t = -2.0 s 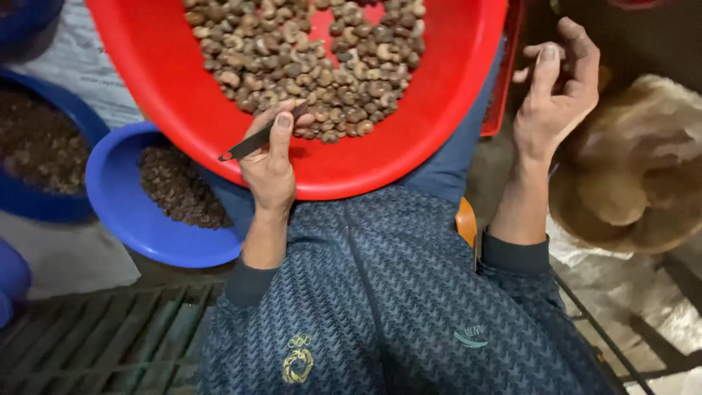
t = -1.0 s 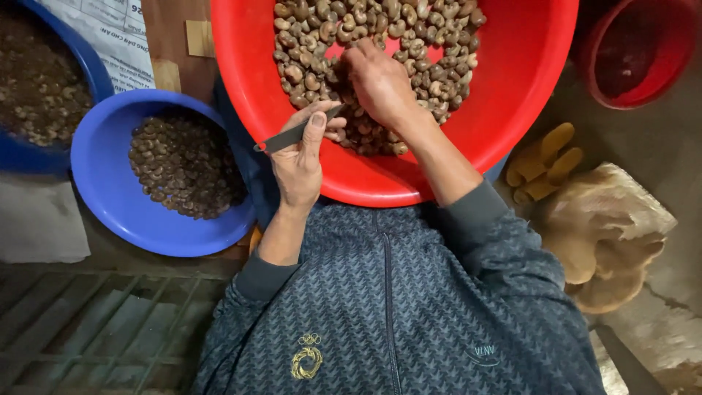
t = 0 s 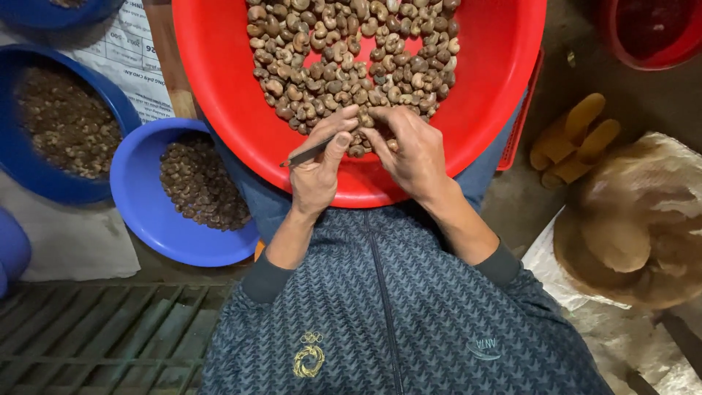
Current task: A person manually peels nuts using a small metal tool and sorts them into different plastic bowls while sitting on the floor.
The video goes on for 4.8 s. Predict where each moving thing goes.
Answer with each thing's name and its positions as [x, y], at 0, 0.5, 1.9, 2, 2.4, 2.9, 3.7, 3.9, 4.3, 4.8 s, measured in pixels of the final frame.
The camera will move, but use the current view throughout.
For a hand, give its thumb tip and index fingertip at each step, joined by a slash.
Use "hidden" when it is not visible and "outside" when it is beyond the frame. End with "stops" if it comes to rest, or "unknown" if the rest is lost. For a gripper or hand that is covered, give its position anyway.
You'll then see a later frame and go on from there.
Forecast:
light brown cashew nut: [365, 120] [363, 124] [366, 126] [366, 125] [368, 125] [367, 128] [373, 128] [441, 125] [544, 150] hidden
left hand: [348, 135]/[356, 123] [351, 140]/[358, 130] [349, 135]/[354, 125] [351, 137]/[357, 127] [355, 140]/[359, 129] [347, 139]/[358, 129] [352, 146]/[358, 133] [339, 145]/[349, 135] [357, 138]/[363, 129] [326, 133]/[331, 119]
right hand: [366, 128]/[370, 111] [364, 133]/[370, 119] [364, 136]/[365, 114] [364, 138]/[365, 111] [369, 138]/[369, 112] [368, 141]/[369, 113] [384, 130]/[376, 124] [443, 130]/[440, 109] [544, 148]/[541, 141] [578, 98]/[601, 78]

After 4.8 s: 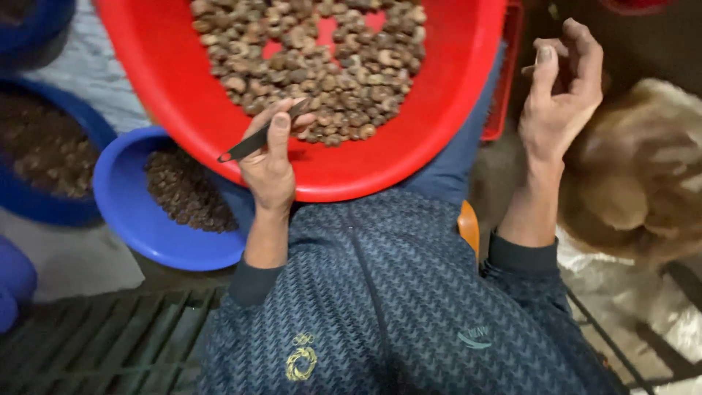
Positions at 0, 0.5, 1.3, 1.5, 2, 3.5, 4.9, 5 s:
small metal peeling knife: [261, 136] [182, 164] [212, 144] [221, 146] [244, 148] [255, 139] [267, 134] [265, 135]
brown cashew nut: hidden hidden hidden [283, 67] [305, 95] [308, 106] [317, 99] [320, 97]
left hand: [282, 120]/[286, 104] [190, 142]/[201, 117] [224, 129]/[233, 109] [236, 124]/[249, 105] [274, 127]/[288, 109] [284, 117]/[295, 104] [300, 112]/[303, 98] [300, 113]/[305, 100]
right hand: [546, 48]/[569, 23] [270, 90]/[258, 78] [311, 66]/[298, 48] [280, 76]/[274, 49] [315, 109]/[308, 71] [308, 124]/[304, 85] [312, 118]/[319, 79] [319, 115]/[320, 83]

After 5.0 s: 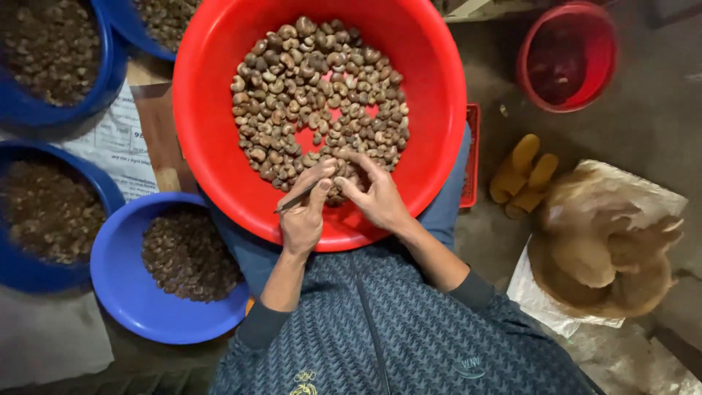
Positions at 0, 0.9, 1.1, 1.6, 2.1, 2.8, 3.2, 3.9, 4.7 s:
small metal peeling knife: [301, 197] [296, 192] [296, 195] [298, 196] [294, 196] [277, 197] [245, 207] [240, 211] [288, 206]
brown cashew nut: [343, 169] [339, 171] [339, 172] [338, 173] [392, 167] hidden hidden hidden hidden
brown cashew nut: hidden hidden hidden hidden hidden hidden hidden [294, 161] [334, 177]
left hand: [330, 180]/[334, 170] [321, 180]/[326, 170] [327, 182]/[331, 173] [326, 180]/[331, 171] [320, 182]/[325, 172] [294, 183]/[299, 170] [264, 187]/[266, 173] [256, 192]/[263, 178] [317, 191]/[321, 181]
right hand: [339, 183]/[341, 158] [348, 179]/[337, 156] [345, 183]/[337, 155] [346, 182]/[339, 157] [399, 160]/[400, 140] [506, 163]/[517, 148] [347, 157]/[338, 141] [297, 163]/[297, 157] [339, 184]/[331, 164]

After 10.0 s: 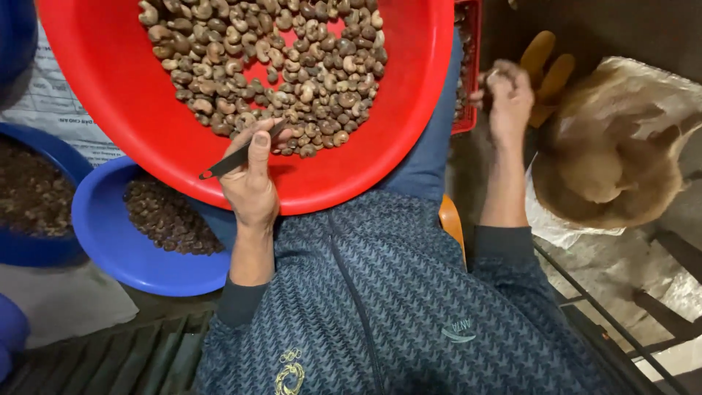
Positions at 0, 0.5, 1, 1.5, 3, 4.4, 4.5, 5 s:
small metal peeling knife: [241, 155] [180, 168] [144, 203] [139, 206] [224, 175] [231, 177] [233, 175] [226, 177]
dark brown cashew nut: hidden hidden hidden hidden [273, 122] [275, 134] stops
left hand: [263, 136]/[269, 123] [191, 147]/[196, 126] [148, 181]/[162, 158] [149, 182]/[154, 163] [249, 149]/[257, 132] [265, 156]/[270, 141] [263, 153]/[269, 139] [255, 154]/[261, 141]
right hand: [496, 79]/[497, 63] [508, 75]/[519, 58] [243, 119]/[216, 112] [230, 146]/[233, 139] [276, 135]/[269, 98] [282, 147]/[272, 116] stops

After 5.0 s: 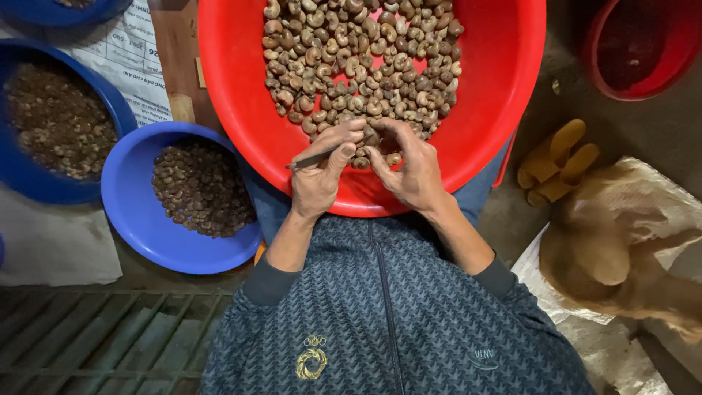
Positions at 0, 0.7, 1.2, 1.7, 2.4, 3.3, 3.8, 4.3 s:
left hand: [355, 145]/[362, 136] [346, 142]/[356, 133] [342, 135]/[355, 128] [352, 147]/[366, 138] [348, 146]/[363, 140] [350, 145]/[361, 138] [342, 134]/[349, 127] [362, 135]/[366, 127]

